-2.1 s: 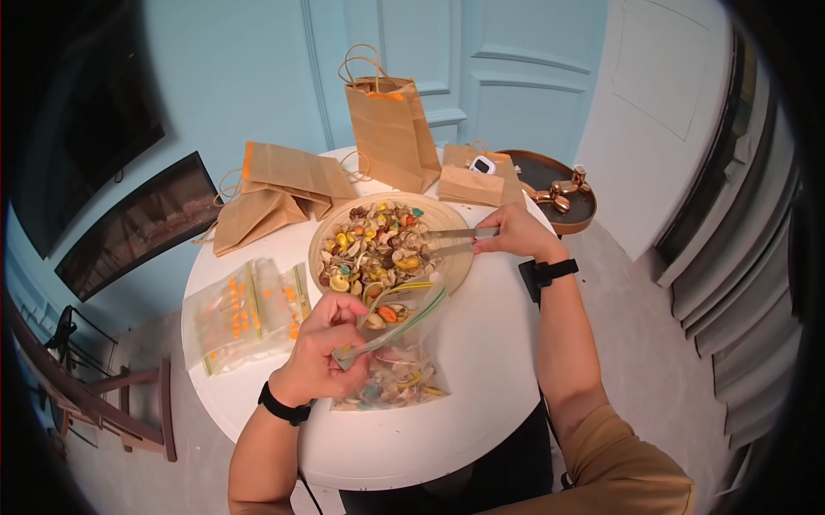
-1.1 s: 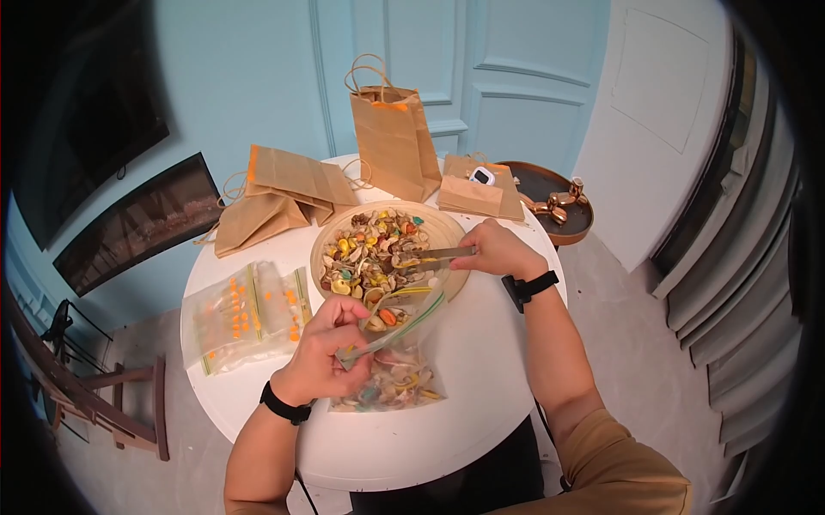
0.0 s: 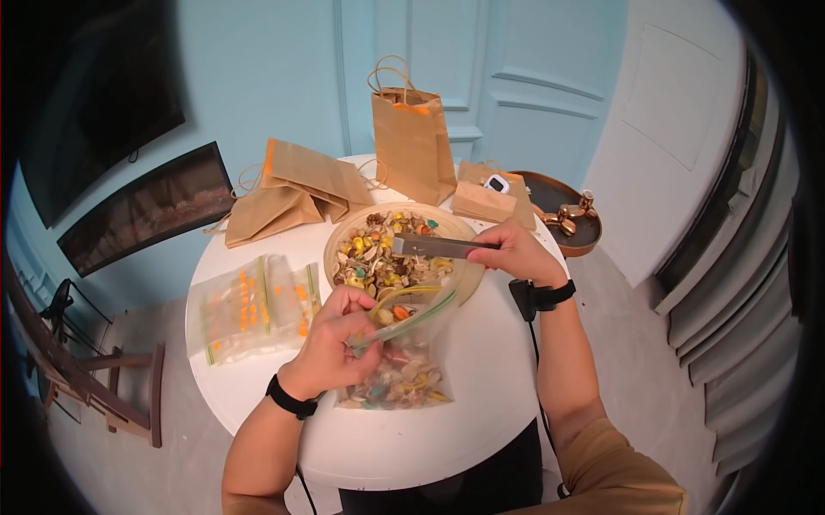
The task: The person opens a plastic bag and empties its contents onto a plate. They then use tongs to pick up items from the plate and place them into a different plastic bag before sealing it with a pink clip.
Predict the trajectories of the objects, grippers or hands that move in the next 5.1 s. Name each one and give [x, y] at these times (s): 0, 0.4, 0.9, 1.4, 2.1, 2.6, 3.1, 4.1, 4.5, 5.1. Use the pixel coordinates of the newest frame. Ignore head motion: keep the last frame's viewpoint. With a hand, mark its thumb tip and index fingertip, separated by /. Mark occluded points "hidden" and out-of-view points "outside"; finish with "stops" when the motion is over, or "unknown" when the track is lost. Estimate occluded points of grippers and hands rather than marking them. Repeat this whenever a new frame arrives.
metal tongs: [445, 247] [446, 266] [447, 264] [438, 267] [443, 252] [448, 265] [449, 236] [442, 259] [432, 277] [434, 269]
left hand: [376, 345]/[372, 340] [375, 343]/[370, 340] [379, 355]/[376, 350] [378, 354]/[377, 349] [379, 354]/[376, 347] [373, 340]/[364, 337] [375, 347]/[371, 343] [382, 366]/[382, 360] stops
right hand: [467, 259]/[469, 259] [471, 273]/[470, 271] [464, 274]/[467, 262] [457, 274]/[465, 266] [465, 262]/[476, 260] [476, 273]/[478, 270] [472, 255]/[474, 255] [460, 270]/[464, 261] [455, 284]/[454, 272] [452, 277]/[458, 267]

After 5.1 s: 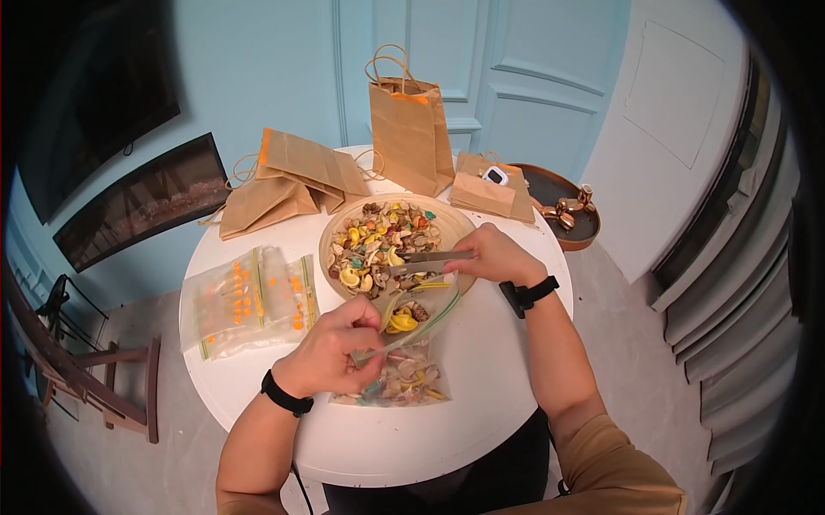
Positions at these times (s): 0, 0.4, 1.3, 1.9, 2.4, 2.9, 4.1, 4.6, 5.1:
metal tongs: [432, 261] [435, 254] [446, 266] [442, 258] [445, 248] [451, 245] [446, 254] [449, 234] [440, 244]
left hand: [378, 360]/[378, 354] [377, 357]/[376, 349] [368, 334]/[362, 331] [372, 342]/[370, 336] [372, 342]/[369, 336] [372, 342]/[367, 338] [370, 337]/[364, 333] [373, 345]/[369, 339] [374, 345]/[371, 338]
right hand: [450, 270]/[456, 259] [455, 262]/[462, 256] [475, 268]/[475, 268] [460, 265]/[467, 258] [463, 256]/[469, 251] [468, 255]/[481, 250] [475, 259]/[475, 259] [464, 246]/[472, 243] [453, 252]/[470, 247]

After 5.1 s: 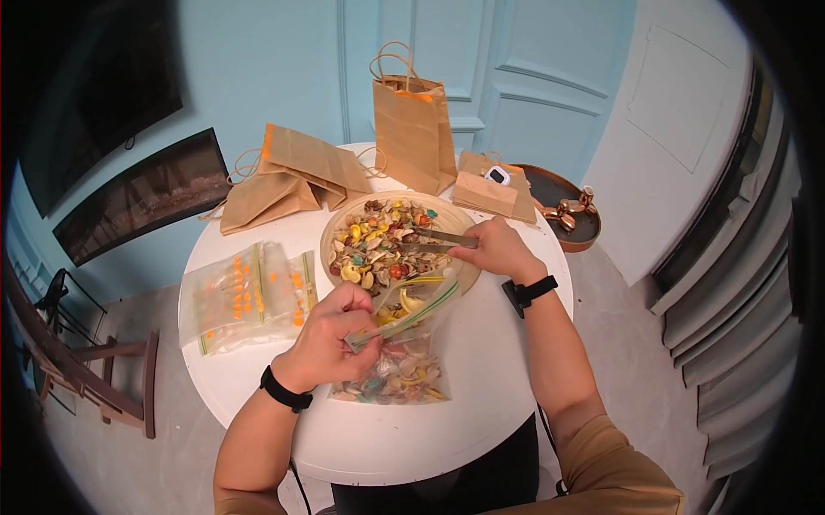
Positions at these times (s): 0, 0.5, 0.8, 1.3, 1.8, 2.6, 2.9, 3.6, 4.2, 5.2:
metal tongs: [442, 242] [450, 247] [450, 235] [447, 250] [454, 214] [388, 263] [400, 261] [437, 244] [450, 278] [424, 271]
clear zip bag of dried potpourri: [393, 341] [394, 342] [392, 342] [393, 340] [401, 348] [405, 348] [393, 340] [389, 336] [392, 340] [403, 355]
left hand: [375, 342]/[372, 335] [375, 342]/[373, 335] [375, 341]/[369, 337] [369, 329]/[361, 324] [362, 348]/[355, 346] [370, 348]/[363, 341] [355, 316]/[353, 312] [330, 303]/[345, 296] [337, 310]/[356, 304] [332, 318]/[343, 312]
right hand: [455, 251]/[471, 246] [465, 254]/[483, 254] [471, 245]/[478, 250] [472, 255]/[471, 257] [470, 225]/[483, 236] [415, 278]/[431, 267] [424, 274]/[442, 266] [462, 253]/[466, 248] [479, 276]/[474, 270] [446, 300]/[454, 290]

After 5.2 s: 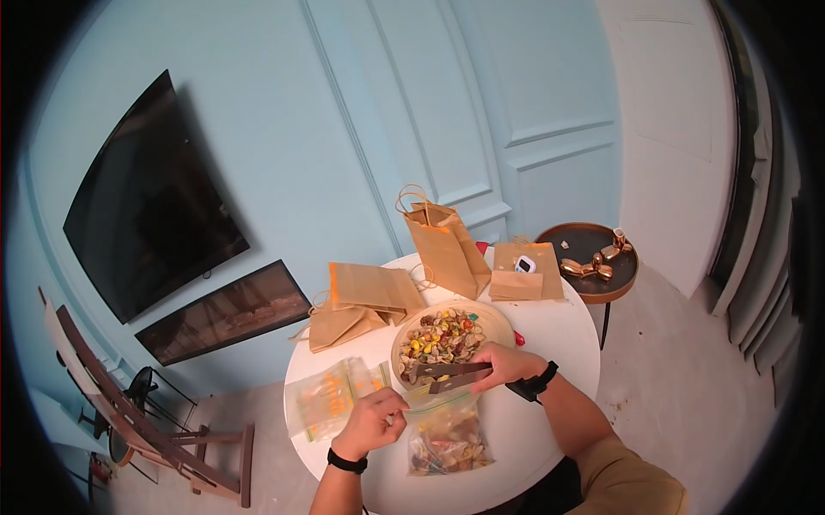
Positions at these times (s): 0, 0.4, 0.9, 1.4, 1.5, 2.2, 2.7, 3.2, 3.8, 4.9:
metal tongs: [458, 375] [436, 338] [492, 370] [489, 373] [486, 371] [485, 372] [482, 370] [482, 363] [457, 397] [465, 344]
left hand: [398, 414]/[404, 410] [403, 444]/[410, 438] [402, 448]/[411, 442] [412, 462]/[418, 451] [412, 461]/[416, 447] [414, 458]/[418, 447] [415, 453]/[420, 441] [413, 447]/[416, 437] [407, 445]/[417, 436] [394, 433]/[397, 427]
right hand: [473, 392]/[481, 383] [454, 362]/[456, 356] [503, 384]/[509, 369] [501, 385]/[509, 374] [501, 383]/[506, 369] [493, 381]/[513, 375] [492, 382]/[512, 376] [493, 372]/[513, 371] [477, 404]/[500, 399] [479, 389]/[493, 387]

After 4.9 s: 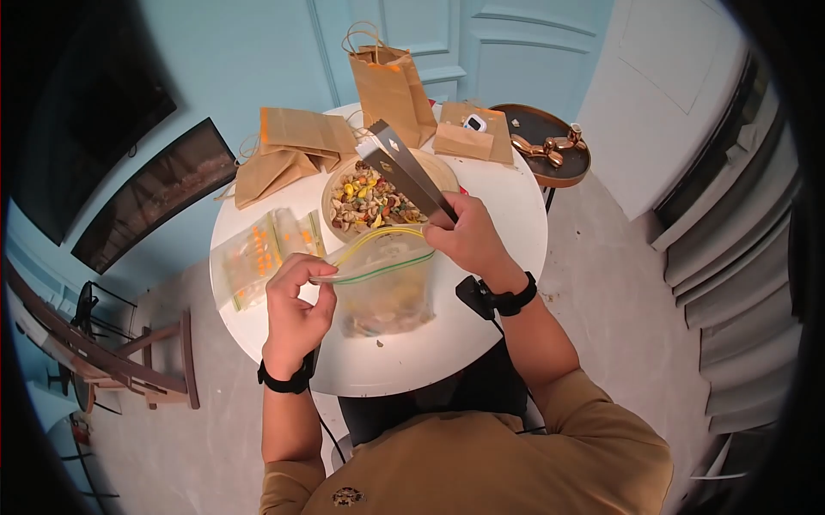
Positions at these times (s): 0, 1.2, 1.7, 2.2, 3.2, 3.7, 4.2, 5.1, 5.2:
metal tongs: [412, 176] [431, 210] [429, 224] [435, 226] [423, 218] [430, 197] [396, 250] [405, 219] [405, 219]
left hand: [326, 285]/[330, 276] [333, 320]/[333, 305] [349, 244]/[343, 208] [373, 295]/[375, 281] [371, 300]/[367, 279] [373, 307]/[368, 284] [369, 301]/[370, 280] [377, 339]/[373, 304] [378, 339]/[374, 304]
right hand: [426, 231]/[442, 231] [443, 230]/[458, 229] [436, 238]/[446, 234] [449, 240]/[466, 235] [440, 229]/[455, 229] [441, 208]/[459, 217] [417, 255]/[431, 250] [413, 230]/[431, 228] [412, 229]/[431, 228]

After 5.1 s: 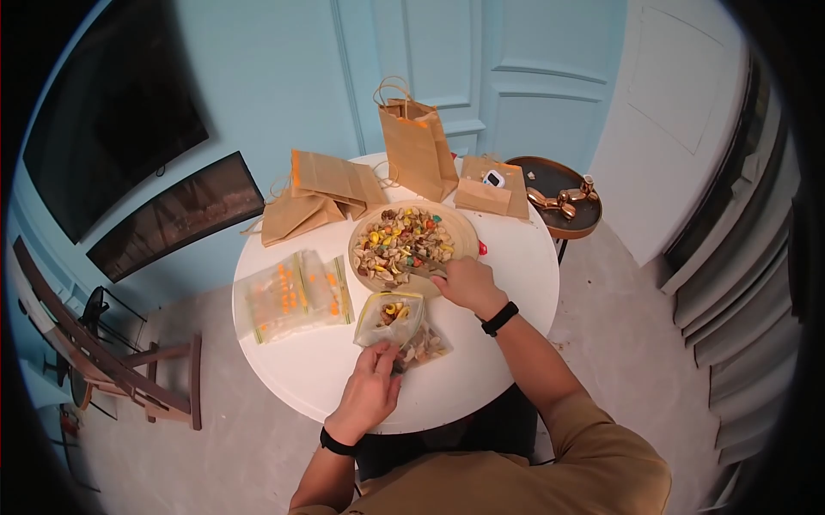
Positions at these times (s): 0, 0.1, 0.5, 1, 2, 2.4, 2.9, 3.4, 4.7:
metal tongs: [428, 270] [428, 270] [418, 263] [424, 264] [421, 275] [435, 288] [468, 311] [473, 308] [424, 245]
left hand: [398, 380]/[397, 348] [399, 380]/[398, 348] [399, 381]/[398, 348] [399, 382]/[398, 350] [400, 377]/[396, 341] [398, 376]/[393, 340] [380, 347]/[378, 330] [383, 361]/[386, 353] [393, 374]/[395, 359]
right hand: [435, 281]/[452, 280] [434, 280]/[451, 280] [431, 274]/[448, 272] [431, 273]/[448, 272] [441, 287]/[455, 286] [452, 304]/[463, 302] [488, 327]/[496, 325] [489, 321]/[497, 313] [438, 259]/[454, 259]

